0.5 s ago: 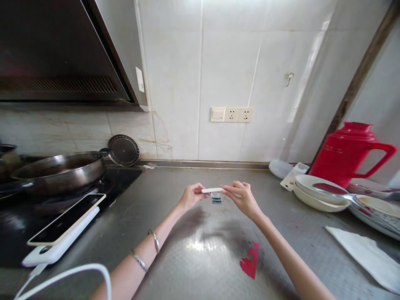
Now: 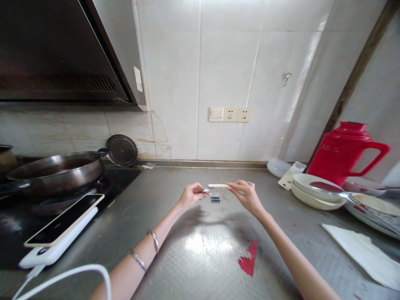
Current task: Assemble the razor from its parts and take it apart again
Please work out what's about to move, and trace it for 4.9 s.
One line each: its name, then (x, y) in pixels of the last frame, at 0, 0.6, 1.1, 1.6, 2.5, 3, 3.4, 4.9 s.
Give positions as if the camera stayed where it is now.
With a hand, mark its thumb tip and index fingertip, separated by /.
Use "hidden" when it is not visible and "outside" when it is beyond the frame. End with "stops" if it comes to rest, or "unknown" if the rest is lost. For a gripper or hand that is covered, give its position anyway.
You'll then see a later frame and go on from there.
white toothbrush: (224, 186) (221, 188) (224, 186) (224, 186) (217, 200) (213, 208) (214, 203) (216, 201)
left hand: (209, 197)/(204, 194) (209, 196)/(204, 194) (210, 196)/(204, 193) (207, 190)/(203, 189) (203, 191)/(205, 197) (203, 192)/(204, 196) (206, 195)/(206, 198) (207, 195)/(207, 198)
right hand: (228, 189)/(224, 185) (225, 190)/(221, 186) (227, 189)/(223, 186) (229, 189)/(224, 186) (217, 204)/(215, 194) (214, 211)/(213, 200) (212, 209)/(215, 197) (215, 208)/(217, 195)

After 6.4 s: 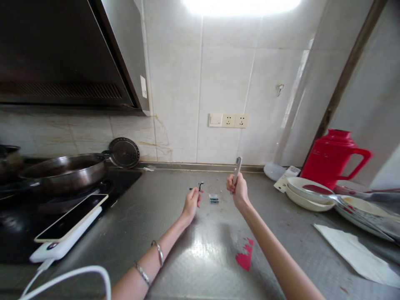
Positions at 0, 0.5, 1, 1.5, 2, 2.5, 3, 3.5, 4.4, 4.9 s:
black and silver razor handle: (199, 191) (203, 198) (207, 201) (210, 203) (210, 203) (204, 203) (200, 201) (202, 202) stops
white toothbrush: (236, 174) (219, 190) (223, 194) (224, 194) (226, 191) (227, 187) (222, 192) (219, 194) (223, 180) (210, 208)
left hand: (200, 188)/(203, 193) (204, 193)/(206, 201) (208, 196)/(209, 205) (212, 205)/(208, 211) (213, 204)/(208, 211) (206, 194)/(203, 210) (202, 194)/(200, 208) (203, 194)/(201, 209) stops
right hand: (236, 170)/(234, 186) (220, 183)/(226, 196) (222, 186)/(227, 198) (225, 186)/(232, 197) (227, 184)/(232, 196) (230, 182)/(237, 193) (225, 184)/(232, 195) (222, 184)/(228, 195) (225, 179)/(223, 191) (211, 211)/(209, 224)

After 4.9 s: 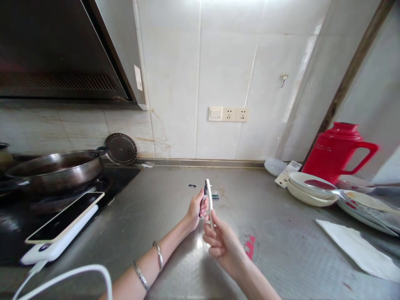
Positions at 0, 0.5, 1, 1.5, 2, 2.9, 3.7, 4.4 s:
white toothbrush: (211, 206) (209, 218) (212, 214) (217, 208) (213, 213) (227, 193) (230, 192) (225, 189)
left hand: (204, 188)/(205, 205) (203, 188)/(203, 204) (203, 188)/(203, 204) (204, 188)/(205, 205) (204, 187)/(205, 205) (205, 189)/(201, 209) (202, 187)/(203, 206) (206, 196)/(209, 209)
right hand: (211, 209)/(210, 222) (212, 222)/(207, 235) (214, 222)/(209, 234) (218, 219)/(211, 228) (215, 221)/(209, 228) (228, 183)/(239, 198) (234, 185)/(242, 199) (231, 187)/(236, 198)

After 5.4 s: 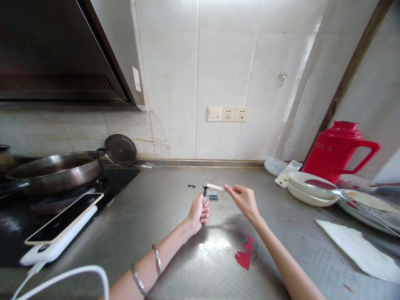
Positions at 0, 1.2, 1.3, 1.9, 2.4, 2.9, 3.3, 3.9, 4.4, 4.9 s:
black and silver razor handle: (204, 197) (197, 193) (197, 193) (197, 194) (198, 196) stops
white toothbrush: (223, 189) (214, 207) (210, 208) (205, 211) stops
dark razor blade cartridge with blue strip: (213, 196) (213, 196) (213, 196) (213, 196) (213, 196) (213, 196) (211, 194) (212, 195) (212, 194) (214, 186)
left hand: (204, 191)/(205, 206) (197, 185)/(198, 199) (197, 185)/(198, 199) (198, 187)/(198, 200) (199, 190)/(199, 203) (199, 190)/(198, 203) (198, 189)/(198, 203) (198, 190)/(198, 203) (198, 190)/(198, 203) (195, 189)/(200, 198)
right hand: (226, 187)/(232, 197) (214, 200)/(216, 206) (211, 202)/(213, 207) (207, 204)/(208, 206) (217, 193)/(218, 196) (215, 194)/(212, 195) (215, 195)/(213, 197) (215, 195)/(214, 198) (216, 194)/(215, 197) (218, 188)/(214, 188)

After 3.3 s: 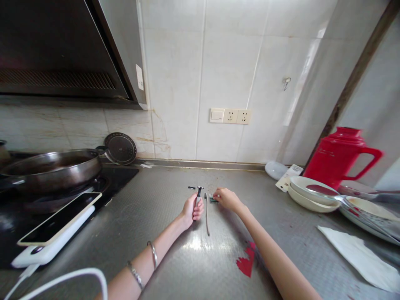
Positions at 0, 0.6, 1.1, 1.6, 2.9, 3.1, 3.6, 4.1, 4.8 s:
black and silver razor handle: (198, 198) (198, 199) (198, 200) (196, 200) (205, 199) stops
dark razor blade cartridge with blue strip: (213, 197) (213, 198) (214, 197) (215, 189) (206, 184) stops
left hand: (199, 192)/(199, 206) (199, 192)/(199, 206) (199, 193)/(199, 206) (196, 191)/(201, 200) (210, 200)/(208, 200) stops
right hand: (216, 197)/(214, 200) (216, 197)/(215, 200) (217, 197)/(215, 200) (219, 190)/(215, 190) (211, 185)/(207, 185) stops

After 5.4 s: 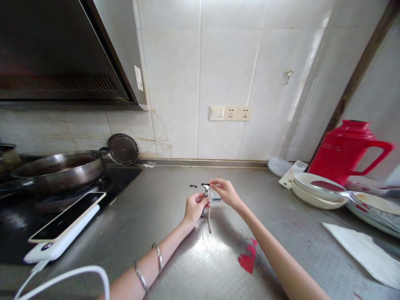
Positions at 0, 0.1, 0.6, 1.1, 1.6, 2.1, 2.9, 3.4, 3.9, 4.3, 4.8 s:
black and silver razor handle: (206, 197) (206, 197) (195, 191) (197, 194) (201, 195) (202, 200) (203, 203) stops
black razor blade cartridge: (193, 186) (193, 186) (193, 186) (193, 186) (193, 186) (193, 186) (193, 186) (193, 186) (196, 186) (198, 188) (203, 190)
dark razor blade cartridge with blue strip: (206, 184) (206, 183) (190, 177) (192, 180) (196, 180) (200, 192) stops
left hand: (212, 197)/(209, 198) (212, 197)/(209, 198) (199, 188)/(198, 189) (202, 189)/(198, 193) (194, 185)/(195, 193) (187, 180)/(189, 191) (187, 181)/(189, 190) (195, 188)/(196, 187) (195, 187)/(195, 190) (193, 185)/(196, 189) (204, 188)/(203, 193)
right hand: (211, 184)/(208, 185) (211, 183)/(208, 185) (209, 185)/(210, 188) (196, 205)/(200, 203) (202, 201)/(204, 209) (203, 204)/(206, 209) (203, 203)/(206, 206) (221, 191)/(222, 197) (222, 190)/(222, 196) (221, 188)/(222, 195) (210, 193)/(207, 189)

